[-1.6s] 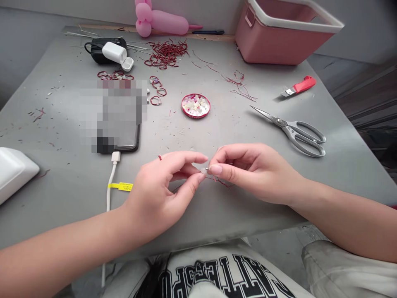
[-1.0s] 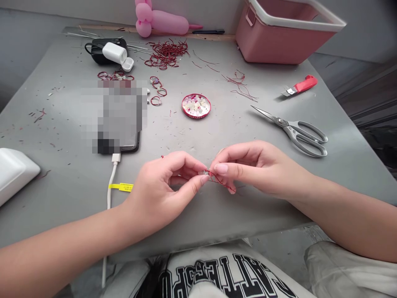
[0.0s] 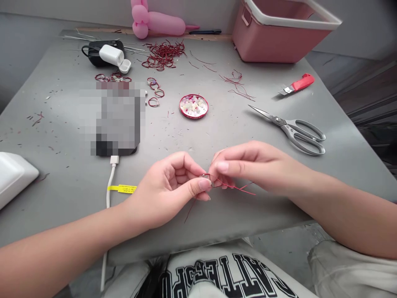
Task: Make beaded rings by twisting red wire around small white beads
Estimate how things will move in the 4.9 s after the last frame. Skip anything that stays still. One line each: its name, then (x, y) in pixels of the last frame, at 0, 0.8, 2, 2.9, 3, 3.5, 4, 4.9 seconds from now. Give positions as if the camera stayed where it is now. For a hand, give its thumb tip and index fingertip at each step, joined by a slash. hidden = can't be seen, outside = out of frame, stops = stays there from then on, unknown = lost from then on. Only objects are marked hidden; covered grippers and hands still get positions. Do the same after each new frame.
red wire ring with white bead: (208, 178) (212, 182) (214, 182) (212, 187) (212, 187) (211, 186) (206, 175) (210, 182)
left hand: (215, 183)/(201, 182) (218, 188)/(206, 185) (215, 192)/(210, 194) (203, 188)/(208, 193) (203, 187)/(209, 192) (205, 188)/(209, 194) (206, 172)/(208, 178) (203, 182)/(205, 189)
right hand: (212, 172)/(212, 187) (212, 191)/(215, 188) (218, 177)/(219, 184) (221, 183)/(227, 194) (221, 182)/(226, 195) (218, 186)/(223, 203) (219, 183)/(213, 192) (213, 179)/(220, 190)

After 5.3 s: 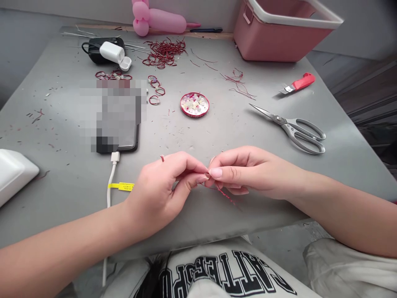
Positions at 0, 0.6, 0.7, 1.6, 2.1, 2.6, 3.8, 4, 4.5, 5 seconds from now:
red wire ring with white bead: (208, 176) (207, 173) (207, 173) (206, 173) (207, 177) (209, 176) (207, 167) (208, 167) (207, 165) (205, 171)
left hand: (197, 173)/(206, 178) (204, 175)/(209, 176) (204, 175)/(208, 176) (205, 173)/(201, 180) (208, 172)/(203, 182) (210, 172)/(205, 179) (209, 177)/(205, 176) (210, 176)/(206, 176) (211, 176)/(203, 175) (212, 182)/(205, 187)
right hand: (207, 176)/(212, 188) (205, 181)/(213, 177) (206, 176)/(214, 178) (209, 175)/(211, 179) (212, 180)/(211, 183) (212, 177)/(212, 183) (213, 171)/(217, 175) (212, 168)/(214, 173) (216, 162)/(216, 166) (212, 173)/(211, 180)

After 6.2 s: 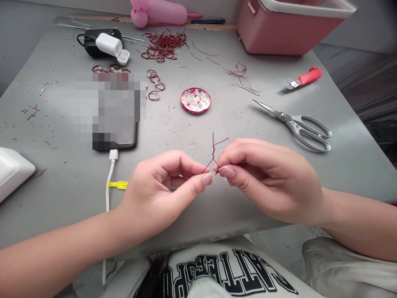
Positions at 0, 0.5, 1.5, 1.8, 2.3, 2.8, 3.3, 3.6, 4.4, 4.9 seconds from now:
red wire ring with white bead: (215, 167) (212, 165) (204, 162) (195, 150) (181, 143) (183, 141) (183, 140) (184, 143) (189, 143) (184, 139)
silver scissors: (293, 123) (293, 123) (290, 120) (291, 103) (228, 146) (233, 148) (237, 144) (234, 148) (236, 156) (232, 146)
left hand: (209, 179)/(206, 181) (215, 175)/(205, 177) (210, 168)/(202, 158) (200, 157)/(192, 151) (195, 149)/(189, 143) (192, 148)/(188, 143) (191, 149)/(188, 149) (191, 151)/(192, 147) (181, 140)/(187, 145) (190, 150)/(187, 149)
right hand: (223, 170)/(219, 180) (216, 156)/(211, 164) (307, 124)/(305, 120) (265, 134)/(294, 115) (228, 166)/(248, 154) (237, 162)/(253, 157) (237, 163)/(259, 154) (238, 163)/(256, 155) (235, 179)/(251, 179) (241, 156)/(255, 154)

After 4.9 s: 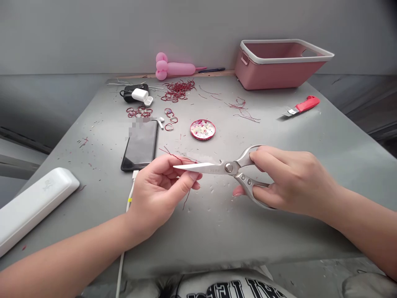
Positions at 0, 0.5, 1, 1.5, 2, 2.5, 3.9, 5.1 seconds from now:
red wire ring with white bead: (192, 164) (193, 166) (192, 168) (192, 167) (193, 166) (194, 169) (203, 171) (216, 185)
silver scissors: (234, 169) (233, 170) (236, 169) (235, 169) (233, 169) (228, 171) (283, 145) (283, 145)
left hand: (197, 172)/(194, 171) (196, 175)/(195, 171) (194, 177)/(195, 174) (197, 176)/(197, 176) (200, 173)/(196, 175) (199, 169)/(199, 168) (205, 173)/(195, 174) (214, 190)/(224, 198)
right hand: (244, 178)/(256, 176) (246, 176)/(260, 178) (241, 179)/(258, 173) (243, 174)/(261, 178) (246, 174)/(256, 178) (244, 183)/(252, 180) (284, 145)/(301, 148) (228, 183)/(225, 190)

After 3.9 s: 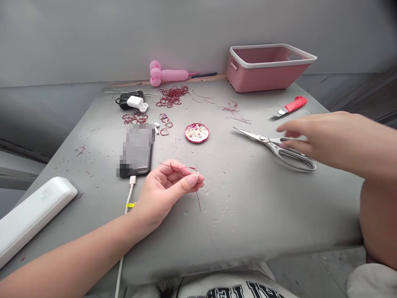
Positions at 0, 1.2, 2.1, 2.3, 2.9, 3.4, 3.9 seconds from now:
red wire ring with white bead: (196, 174) (208, 187) (210, 206) (213, 204) (210, 204) (208, 201) (210, 198)
left hand: (198, 176)/(189, 177) (206, 192)/(215, 200) (217, 221)/(209, 207) (215, 214)/(210, 205) (204, 204)/(209, 209) (207, 205)/(208, 201) (210, 206)/(208, 195)
right hand: (273, 146)/(289, 148) (220, 185)/(217, 192) (227, 192)/(221, 202) (227, 194)/(227, 204) (224, 214)/(226, 221) (215, 211)/(212, 201) (212, 205)/(217, 204)

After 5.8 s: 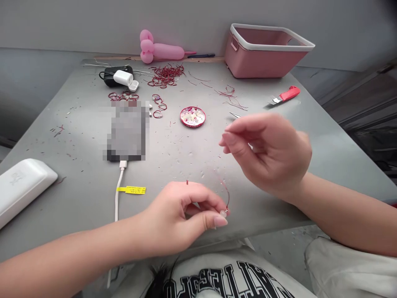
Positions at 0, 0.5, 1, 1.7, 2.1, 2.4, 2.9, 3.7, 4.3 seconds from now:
red wire ring with white bead: (225, 210) (207, 178) (203, 178) (210, 193) (205, 177) (210, 185) (211, 185) (204, 177) (211, 186)
left hand: (222, 215)/(225, 219) (199, 181)/(205, 186) (192, 177)/(200, 181) (210, 195)/(213, 202) (209, 183)/(208, 181) (206, 189)/(207, 187) (208, 188)/(208, 185) (208, 177)/(199, 178) (214, 194)/(211, 194)
right hand: (229, 139)/(223, 145) (218, 178)/(218, 188) (226, 180)/(217, 199) (239, 197)/(229, 224) (237, 190)/(229, 210) (213, 193)/(211, 187) (215, 193)/(217, 188) (208, 178)/(205, 182) (218, 180)/(213, 186)

